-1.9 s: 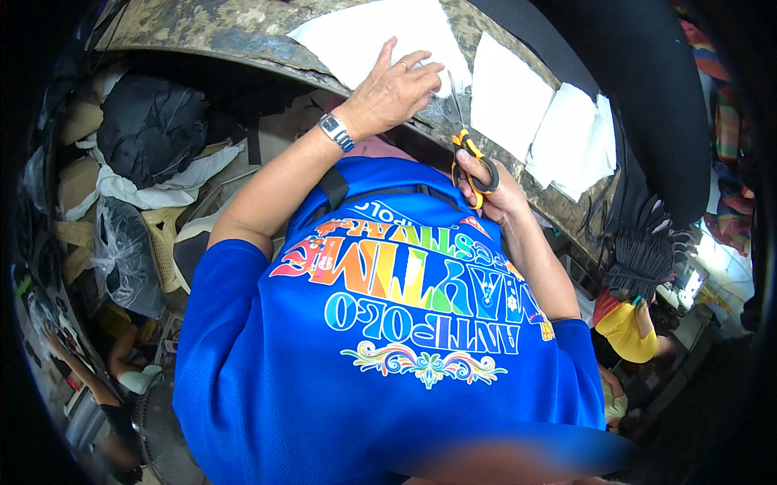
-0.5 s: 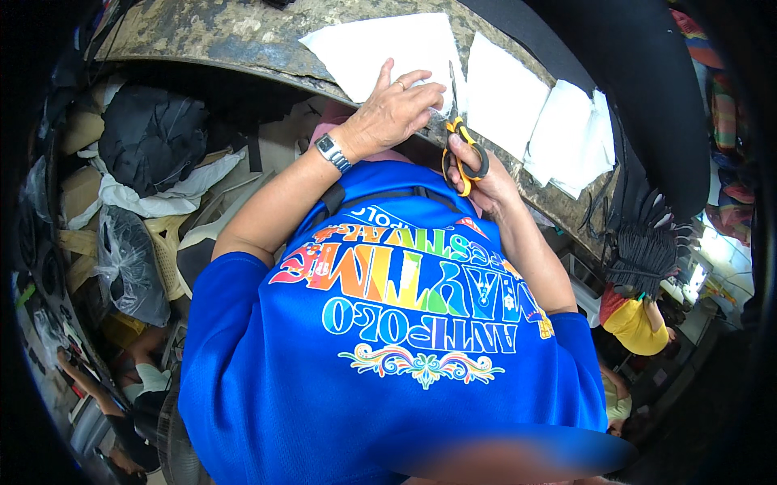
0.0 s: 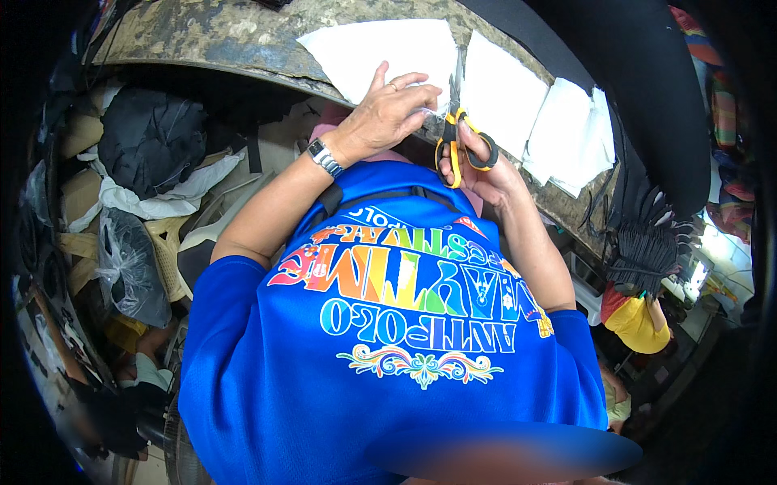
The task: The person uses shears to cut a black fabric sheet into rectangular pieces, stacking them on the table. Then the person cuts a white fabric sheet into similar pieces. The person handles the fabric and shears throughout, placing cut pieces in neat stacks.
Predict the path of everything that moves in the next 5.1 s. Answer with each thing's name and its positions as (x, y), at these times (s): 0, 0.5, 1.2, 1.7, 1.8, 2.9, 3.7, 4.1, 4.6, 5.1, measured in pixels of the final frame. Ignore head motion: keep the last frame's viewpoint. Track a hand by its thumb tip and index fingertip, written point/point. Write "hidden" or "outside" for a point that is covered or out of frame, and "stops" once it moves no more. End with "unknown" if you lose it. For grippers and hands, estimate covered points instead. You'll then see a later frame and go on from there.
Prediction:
yellow and black shears: (455, 119) (452, 118) (459, 115) (467, 124) (469, 126) (464, 127) (466, 124) (462, 125) stops
angular white fabric piece: (384, 57) (380, 55) (386, 55) (403, 81) (404, 80) (398, 90) (406, 98) (406, 103) (407, 109) (407, 114)
left hand: (424, 116)/(436, 102) (421, 112)/(431, 102) (415, 107)/(415, 92) (428, 43)/(441, 5) (428, 41)/(443, 19) (415, 67)/(438, 56) (417, 76)/(443, 65) (415, 81)/(442, 69) (415, 93)/(441, 80) (416, 97)/(443, 83)
right hand: (463, 121)/(446, 148) (453, 122)/(446, 147) (455, 128)/(450, 145) (470, 144)/(459, 161) (470, 145)/(459, 162) (462, 154)/(455, 153) (457, 148)/(455, 151) (453, 151)/(454, 155) stops

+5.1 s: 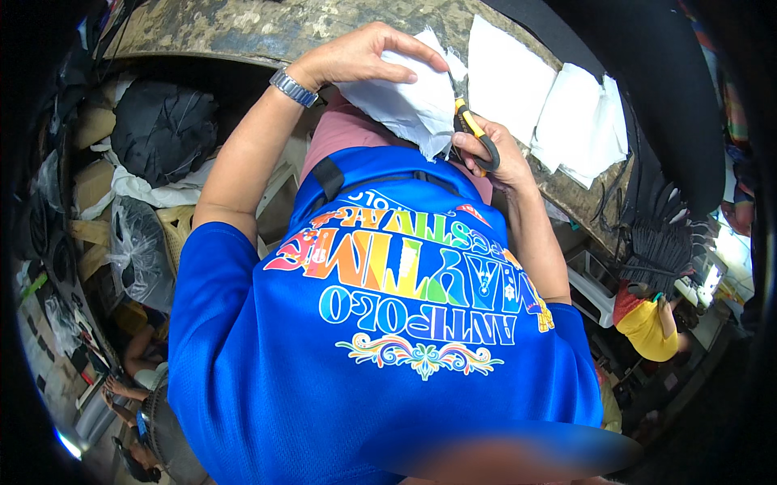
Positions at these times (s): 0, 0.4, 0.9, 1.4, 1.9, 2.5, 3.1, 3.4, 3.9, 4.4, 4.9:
yellow and black shears: (463, 112) (481, 108) (465, 112) (495, 122) (487, 121) (496, 128) (486, 148) (487, 141) (487, 121) (482, 120) (472, 114)
angular white fabric piece: (407, 97) (389, 45) (388, 64) (393, 46) (383, 45) outside (410, 20) (412, 22) (420, 23) (423, 29) (420, 32)
left hand: (415, 80)/(443, 66) (386, 16)/outside (362, 60)/(366, 32) (361, 80)/(347, 44) (335, 37)/(340, 19) (434, 31)/(436, 7) (445, 62)/(449, 46) (448, 64)/(451, 48) (460, 73)/(442, 33) (455, 82)/(428, 37) (438, 83)/(414, 35)
right hand: (452, 133)/(455, 140) (473, 127)/(468, 140) (471, 117)/(463, 138) (490, 142)/(482, 157) (492, 133)/(481, 147) (515, 155)/(472, 158) (508, 161)/(468, 165) (514, 153)/(469, 159) (518, 130)/(455, 151) (513, 130)/(466, 158) (510, 124)/(449, 151)

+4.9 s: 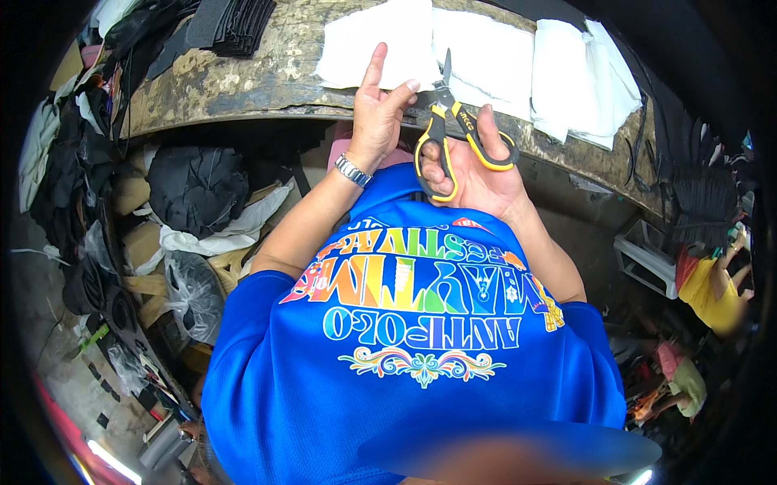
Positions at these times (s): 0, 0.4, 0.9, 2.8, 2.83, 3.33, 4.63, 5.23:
yellow and black shears: (446, 107) (440, 110) (438, 108) (472, 104) (473, 103) (477, 106) (475, 101) (477, 98)
angular white fabric piece: (381, 44) (382, 48) (387, 47) (437, 44) (430, 43) (420, 57) (410, 66) (408, 73)
left hand: (413, 86)/(380, 47) (398, 77)/(379, 47) (400, 78)/(373, 46) (447, 76)/(414, 24) (447, 72)/(412, 19) (448, 83)/(411, 33) (435, 104)/(409, 60) (430, 112)/(409, 65)
right hand: (491, 104)/(432, 150) (484, 105)/(422, 143) (472, 111)/(408, 145) (495, 129)/(442, 140) (496, 130)/(442, 140) (504, 121)/(458, 148) (504, 111)/(454, 134) (507, 106)/(454, 124)

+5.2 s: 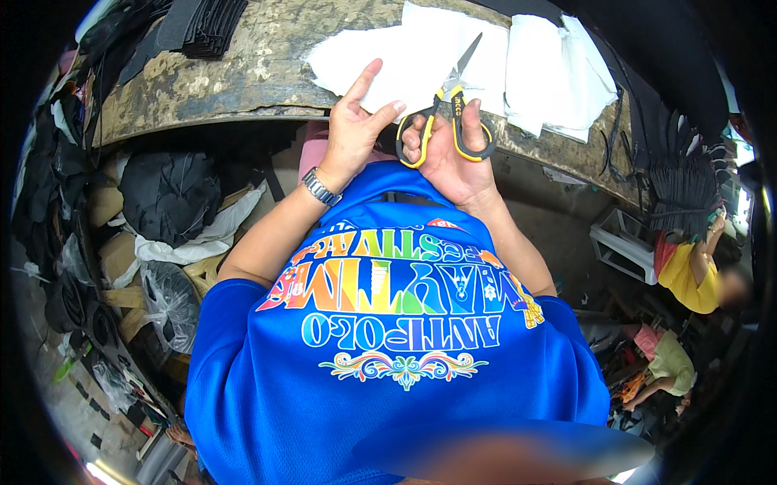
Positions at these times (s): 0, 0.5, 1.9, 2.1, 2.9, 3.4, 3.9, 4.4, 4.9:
yellow and black shears: (449, 93) (453, 87) (452, 80) (460, 74) (460, 76) (472, 78) (466, 80) (566, 81) (524, 71)
angular white fabric piece: (379, 70) (374, 75) (374, 81) (376, 83) (374, 82) (353, 78) (267, 9) (269, 47) (269, 44)
narrow white fabric scrap: hidden hidden hidden hidden hidden hidden (396, 50) (396, 50) (410, 64)
left hand: (402, 109)/(381, 62) (395, 118)/(376, 69) (379, 124)/(363, 72) (380, 128)/(365, 74) (377, 125)/(362, 70) (365, 115)/(347, 59) (289, 38)/(253, 13) (244, 88)/(221, 65) (403, 74)/(409, 64)
right hand: (480, 101)/(426, 120) (483, 96)/(434, 114) (468, 89)/(430, 109) (478, 85)/(433, 103) (482, 94)/(435, 106) (477, 87)/(458, 106) (465, 93)/(448, 108) (533, 88)/(552, 98) (510, 85)/(538, 90)

